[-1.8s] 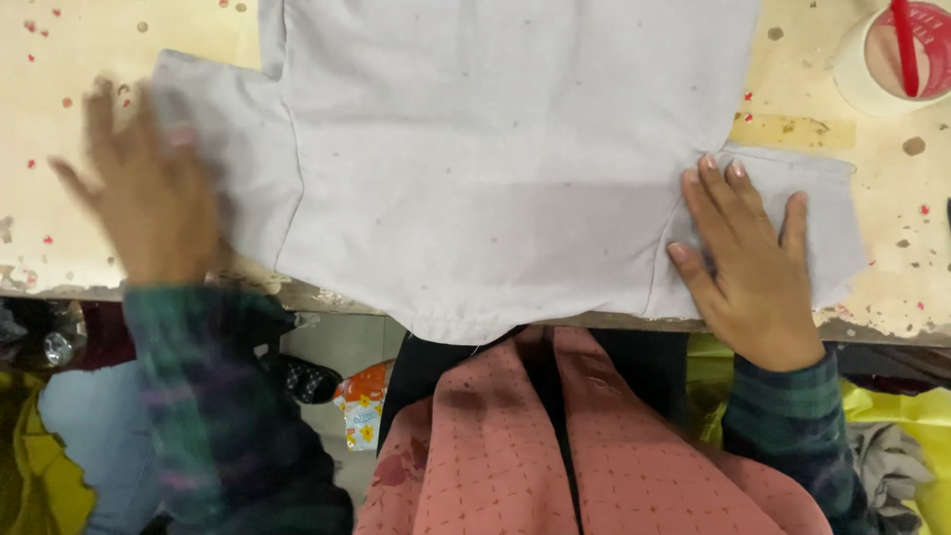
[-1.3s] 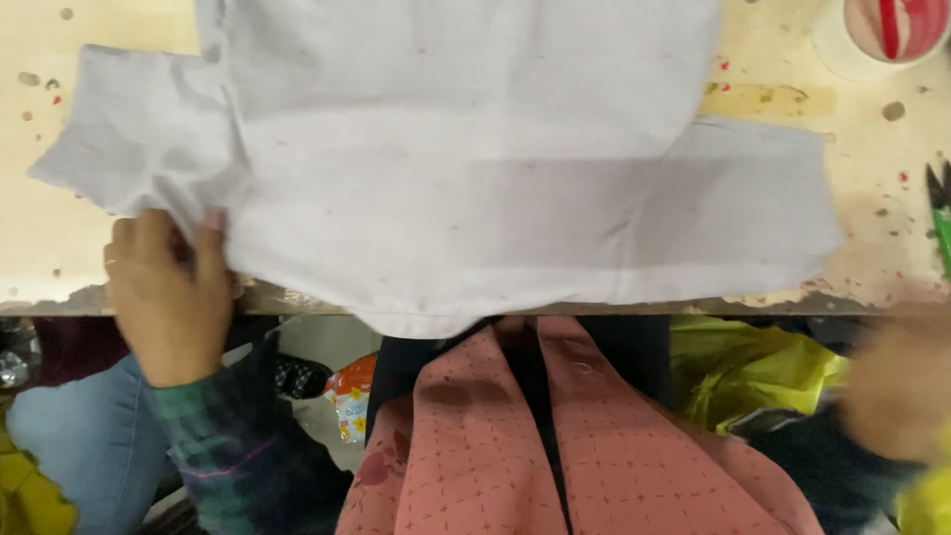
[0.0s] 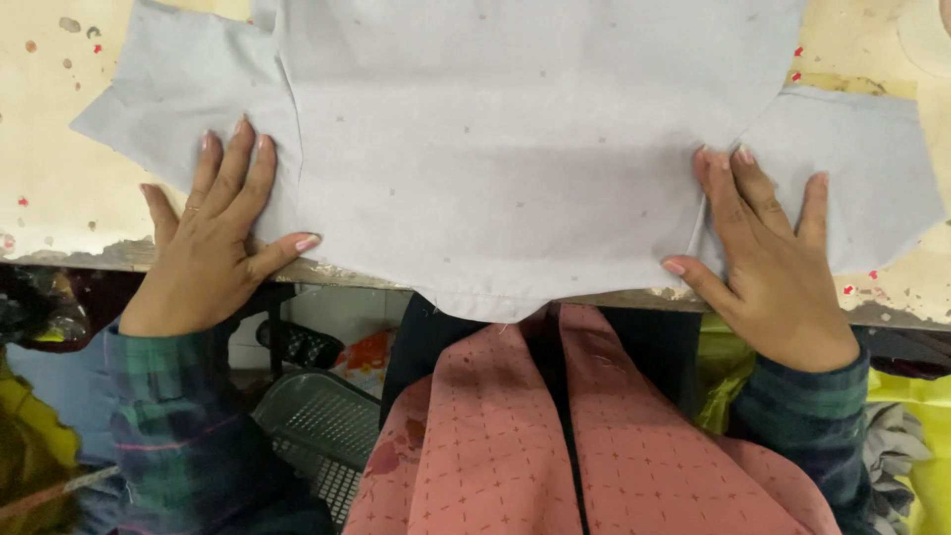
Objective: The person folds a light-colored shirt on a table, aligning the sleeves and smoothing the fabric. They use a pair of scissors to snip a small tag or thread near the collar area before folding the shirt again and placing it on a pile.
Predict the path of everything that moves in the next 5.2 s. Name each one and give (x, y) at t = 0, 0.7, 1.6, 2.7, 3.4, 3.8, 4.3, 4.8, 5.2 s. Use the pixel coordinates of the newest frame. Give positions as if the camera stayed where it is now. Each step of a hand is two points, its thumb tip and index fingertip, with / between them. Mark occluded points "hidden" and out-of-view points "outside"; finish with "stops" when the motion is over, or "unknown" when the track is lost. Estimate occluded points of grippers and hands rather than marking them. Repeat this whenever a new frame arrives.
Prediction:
light grey short-sleeved shirt: (513, 149) (517, 137) (517, 137) (606, 115) (645, 150) (643, 139) (655, 133) (628, 97) (627, 91)
left hand: (306, 246)/(272, 139) (295, 233)/(269, 152) (195, 195)/(187, 197) (632, 285)/(685, 270) (605, 330)/(597, 240) (569, 321)/(515, 257) (584, 302)/(539, 224) (624, 231)/(628, 160) (619, 243)/(624, 222)
right hand: (672, 261)/(714, 152) (666, 255)/(697, 151) (682, 248)/(714, 152) (752, 276)/(760, 175) (760, 212)/(792, 132) (637, 303)/(621, 279) (603, 253)/(603, 243) (629, 21)/(626, 41) (654, 19)/(646, 32)

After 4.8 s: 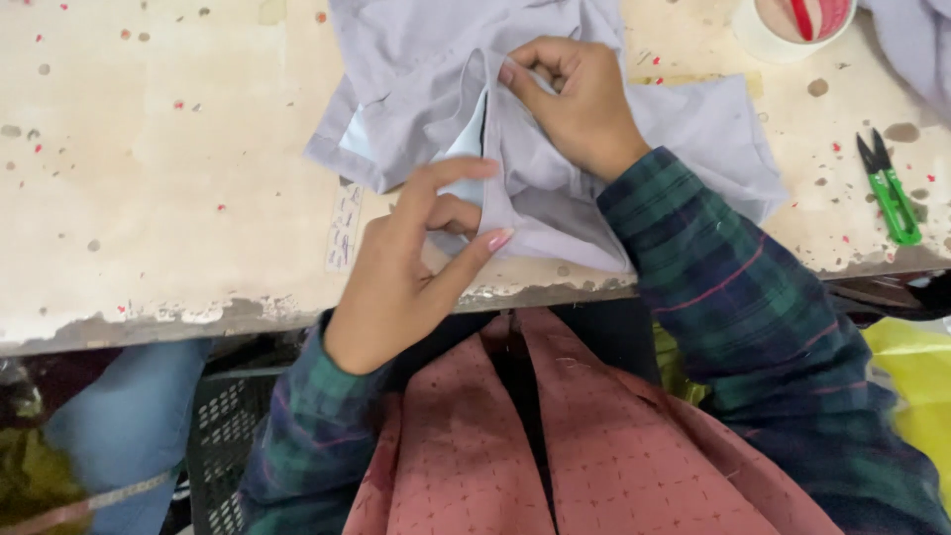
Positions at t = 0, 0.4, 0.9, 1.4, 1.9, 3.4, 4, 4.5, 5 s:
light grey short-sleeved shirt: (513, 126) (510, 122) (528, 124) (534, 132) (533, 145) (535, 112) (528, 120) (531, 127) (511, 147)
left hand: (507, 239)/(495, 180) (510, 251)/(512, 232) (524, 278)/(514, 299) (516, 292)/(489, 334) (508, 320)/(492, 343) (502, 212)/(459, 183) (493, 263)/(450, 243) (624, 271)/(621, 234) (526, 293)/(529, 293)
right hand: (502, 65)/(505, 81) (520, 61)/(517, 72) (543, 253)/(522, 252) (539, 266)/(531, 272) (629, 269)/(632, 233) (642, 234)/(661, 200) (652, 225)/(665, 221) (632, 252)/(638, 256) (728, 277)/(704, 282)

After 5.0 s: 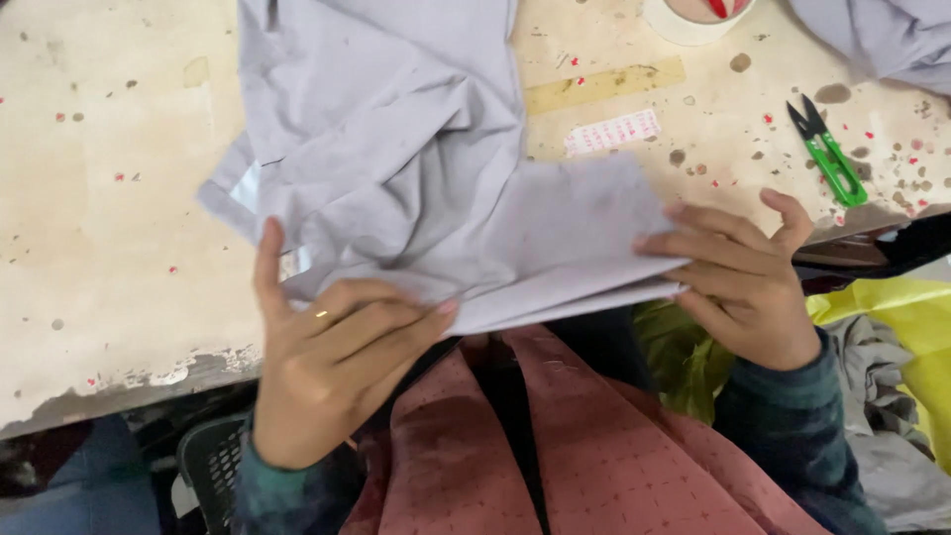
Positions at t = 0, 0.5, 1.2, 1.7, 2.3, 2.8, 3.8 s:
light grey short-sleeved shirt: (423, 171) (417, 173) (412, 174) (411, 177) (416, 181) (414, 187) (418, 191)
left hand: (445, 316)/(449, 316) (399, 316)/(397, 327) (400, 310)/(395, 328) (400, 317)/(394, 331) (386, 329)/(391, 329) (401, 326)/(384, 338) (388, 341)/(388, 337)
right hand: (667, 264)/(645, 272) (660, 250)/(675, 252) (662, 290)/(675, 281) (665, 286)/(703, 265) (679, 276)/(703, 271) (694, 272)/(693, 295) (657, 286)/(659, 282)

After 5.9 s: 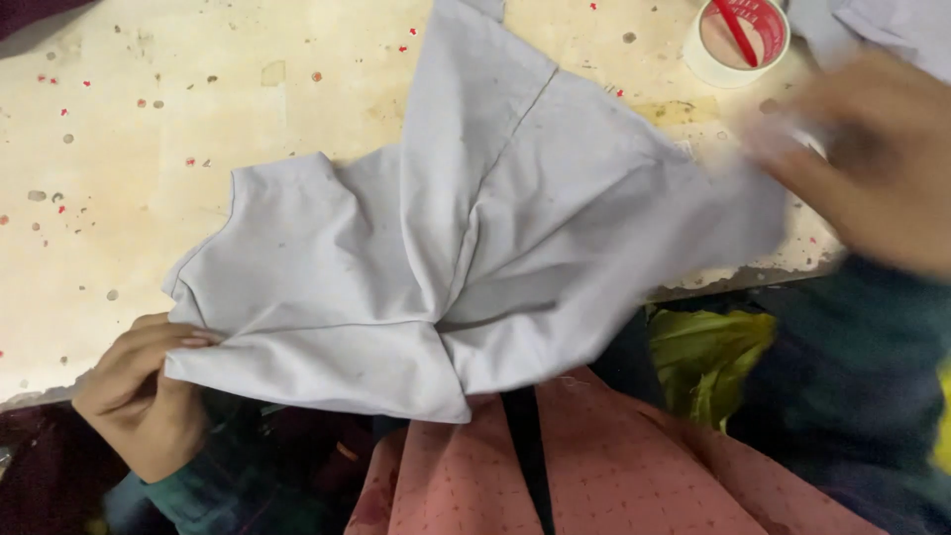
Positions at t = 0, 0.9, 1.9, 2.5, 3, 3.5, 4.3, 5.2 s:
light grey short-sleeved shirt: (468, 253) (432, 212) (454, 241) (624, 226) outside hidden hidden hidden
grey shirt with pale blue inside: hidden hidden hidden hidden hidden hidden outside (588, 165)
left hand: (193, 357)/(206, 345) (80, 355)/(116, 368) (99, 329)/(109, 326) (642, 337)/(660, 330) (561, 216)/(564, 190) (537, 234)/(511, 171) (507, 225)/(451, 162) (434, 283)/(464, 257)
right hand: (748, 149)/(724, 174) (752, 44)/outside (857, 227)/(814, 217) (629, 302)/(617, 250) outside outside outside (881, 265)/(855, 256)

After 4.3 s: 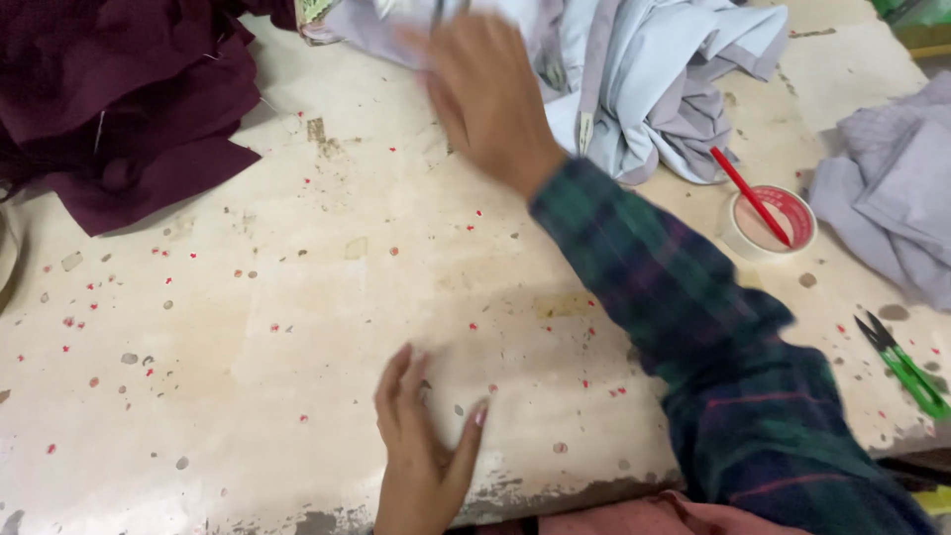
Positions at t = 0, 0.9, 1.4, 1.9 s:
grey shirt with pale blue inside: (409, 30) (541, 395) (618, 461) (533, 197)
left hand: (482, 412)/(429, 354) (400, 498)/(429, 475) (362, 526)/(391, 506) unknown
right hand: (423, 84)/(409, 64) (849, 476)/(824, 460) unknown

